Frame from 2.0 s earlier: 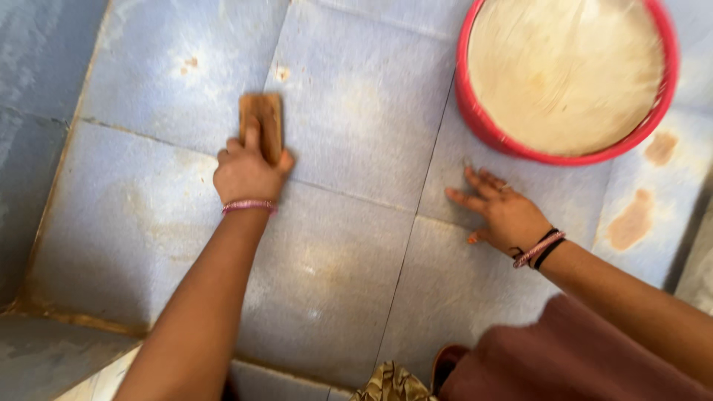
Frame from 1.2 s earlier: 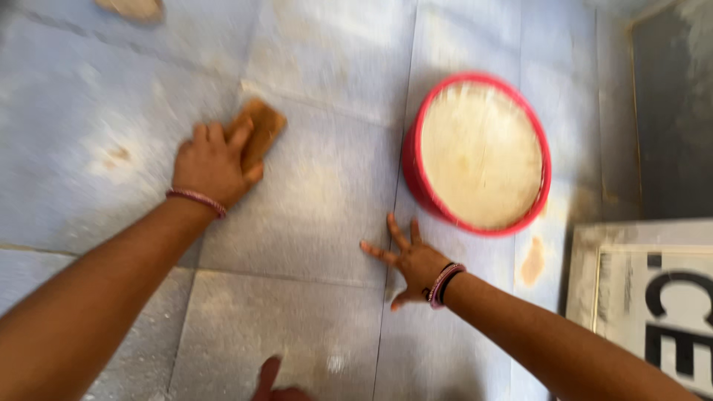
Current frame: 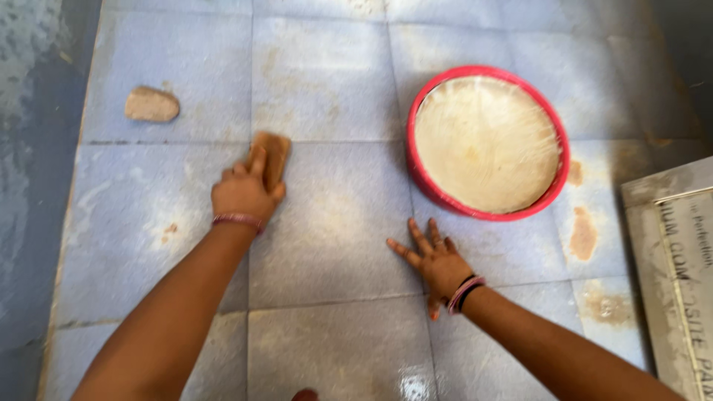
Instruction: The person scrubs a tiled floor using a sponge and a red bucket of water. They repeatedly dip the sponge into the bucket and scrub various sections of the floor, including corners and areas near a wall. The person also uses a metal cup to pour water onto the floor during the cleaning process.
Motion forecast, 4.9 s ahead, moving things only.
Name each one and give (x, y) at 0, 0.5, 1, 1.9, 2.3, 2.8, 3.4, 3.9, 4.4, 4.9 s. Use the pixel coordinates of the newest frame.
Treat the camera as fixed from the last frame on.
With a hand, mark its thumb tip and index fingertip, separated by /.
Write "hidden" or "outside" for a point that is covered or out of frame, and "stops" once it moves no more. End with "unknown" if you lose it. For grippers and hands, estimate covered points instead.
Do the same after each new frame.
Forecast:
wooden scrub brush: (269, 163) (281, 173) (319, 238) (152, 220) (250, 240) (75, 287) (187, 173) (377, 247) (322, 145) (421, 271)
red plastic basin: (487, 143) (487, 143) (487, 143) (487, 143) (487, 143) (487, 143) (487, 143) (487, 143) (458, 129) (464, 147)
left hand: (287, 186)/(264, 150) (289, 198)/(271, 168) (314, 273)/(326, 229) (187, 235)/(149, 209) (263, 268)/(238, 238) (118, 298)/(57, 280) (211, 197)/(176, 170) (366, 274)/(382, 231) (331, 173)/(314, 136) (406, 286)/(443, 267)
right hand: (442, 317)/(389, 239) (441, 317)/(391, 238) (434, 314)/(393, 231) (430, 313)/(389, 229) (430, 312)/(385, 228) (423, 309)/(378, 224) (403, 309)/(398, 222) (408, 299)/(426, 227) (481, 183)/(481, 180) (454, 259)/(461, 215)

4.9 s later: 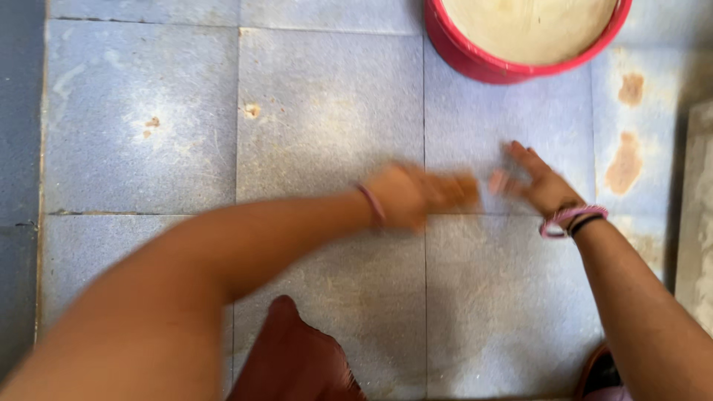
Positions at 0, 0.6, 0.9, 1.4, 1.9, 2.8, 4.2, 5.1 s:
wooden scrub brush: (448, 193) (403, 238) (212, 175) (360, 264) (391, 241) (335, 273) (372, 235) (498, 370)
left hand: (429, 208)/(476, 190) (378, 261)/(394, 224) (238, 201)/(202, 165) (355, 296)/(360, 252) (395, 276)/(386, 233) (331, 303)/(337, 261) (380, 262)/(358, 228) (487, 393)/(506, 358)
right hand: (489, 184)/(507, 134) (475, 230)/(442, 142) (432, 204)/(382, 125) (436, 223)/(379, 145) (437, 243)/(385, 164) (435, 243)/(385, 167) (449, 229)/(410, 162) (473, 222)/(414, 158)

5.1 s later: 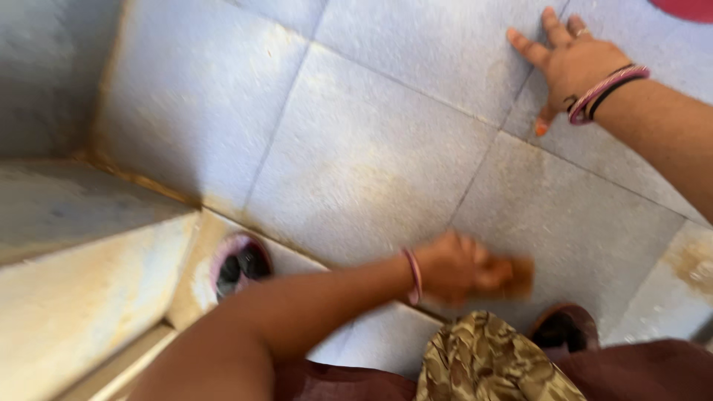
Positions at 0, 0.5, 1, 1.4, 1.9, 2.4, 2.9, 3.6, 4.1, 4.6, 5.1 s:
wooden scrub brush: (501, 276) (404, 53) (384, 49) (551, 189) (433, 29) (558, 102) (518, 150) (396, 31) (501, 109) outside outside
left hand: (480, 291)/(514, 269) (409, 85)/(400, 44) (399, 85)/(388, 37) (524, 223)/(556, 175) (438, 72)/(427, 11) (540, 130)/(540, 106) (496, 194)/(513, 143) (406, 68)/(388, 31) (404, 56)/(405, 23) (443, 2)/outside (475, 12)/outside
right hand: (544, 133)/(514, 34) (546, 128)/(512, 34) (552, 121)/(522, 32) (581, 59)/(535, 17) (577, 40)/(540, 19) (537, 37)/(537, 18) (539, 58)/outside (534, 85)/outside (487, 168)/(447, 118) (706, 104)/outside (703, 15)/outside

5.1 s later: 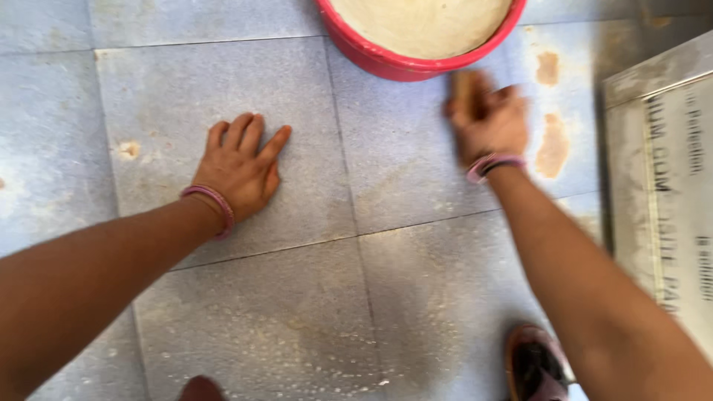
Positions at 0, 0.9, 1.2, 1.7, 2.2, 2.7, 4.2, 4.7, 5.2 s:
wooden scrub brush: (469, 100) (474, 213) (364, 257) (479, 263) (506, 268) (330, 351) (539, 169) (486, 196) (347, 182)
left hand: (276, 168)/(286, 126) (274, 164)/(285, 128) (278, 163)/(289, 127) (280, 162)/(290, 126) (284, 166)/(288, 138) (290, 171)/(292, 145) (267, 154)/(276, 118) (269, 159)/(278, 125) (269, 162)/(274, 127)
right hand: (447, 102)/(483, 72) (461, 204)/(488, 199) (359, 272)/(372, 224) (458, 266)/(500, 244) (498, 265)/(519, 231) (329, 371)/(331, 321) (529, 178)/(568, 145) (461, 199)/(484, 158) (338, 200)/(335, 164)

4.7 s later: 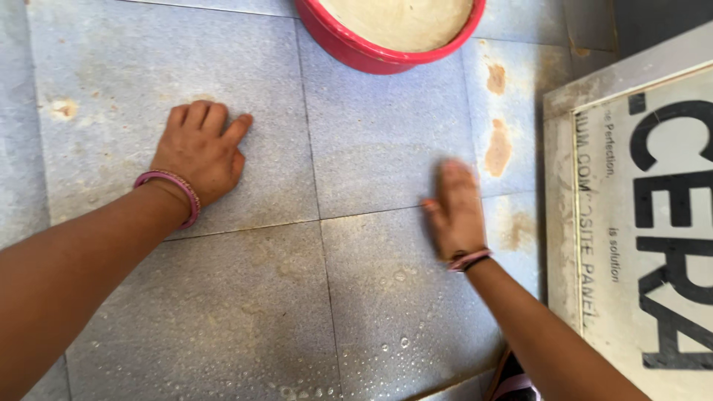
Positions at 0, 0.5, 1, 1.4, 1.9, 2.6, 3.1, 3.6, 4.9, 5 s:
wooden scrub brush: (448, 195) (317, 177) (410, 199) (277, 181) (366, 186) (467, 192) (359, 223) (304, 155) (321, 158) (326, 151)
red plastic basin: (390, 22) (390, 22) (390, 22) (390, 22) (390, 22) (390, 22) (390, 22) (390, 22) (390, 22) outside
left hand: (236, 151)/(246, 116) (235, 155)/(242, 118) (235, 154)/(242, 117) (238, 154)/(243, 120) (231, 145)/(247, 119) (223, 135)/(237, 109) (287, 171)/(274, 142) (297, 191)/(288, 155) (326, 197)/(310, 145) (335, 194)/(316, 141)
right hand: (425, 198)/(446, 160) (307, 196)/(305, 159) (414, 188)/(412, 163) (263, 185)/(254, 140) outside/(152, 394) (454, 181)/(492, 144) (372, 180)/(357, 165) (332, 187)/(349, 161) (489, 135)/(497, 89) (458, 117)/(472, 73)

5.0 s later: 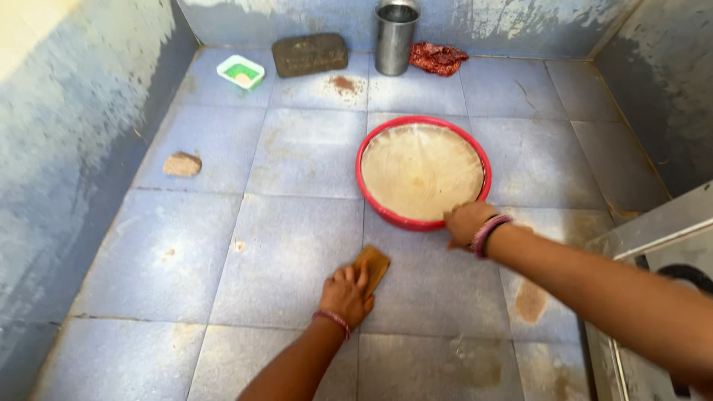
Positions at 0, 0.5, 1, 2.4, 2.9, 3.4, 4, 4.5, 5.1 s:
wooden scrub brush: (369, 271) (377, 263) (319, 196) (296, 103) (293, 109) (289, 106) (296, 112) (286, 94) (273, 93)
red plastic basin: (423, 173) (422, 170) (422, 166) (404, 99) (391, 99) stops
tall steel cup: (394, 39) (394, 39) (394, 39) (394, 39) (394, 42) (349, 55) (295, 65) (281, 49) (301, 52)
left hand: (374, 301)/(363, 264) (386, 290)/(368, 252) (304, 220)/(324, 194) (304, 115)/(301, 96) (298, 123)/(297, 101) (295, 121)/(293, 100) (294, 107)/(293, 108) (282, 95)/(290, 96) (267, 98)/(274, 94)
right hand: (448, 246)/(456, 220) (447, 236)/(438, 190) (447, 220)/(450, 187) (415, 100)/(410, 63) (386, 38)/(403, 26) (340, 57)/(354, 52) (295, 86)/(295, 71) (287, 72)/(288, 57) (296, 59)/(309, 48)

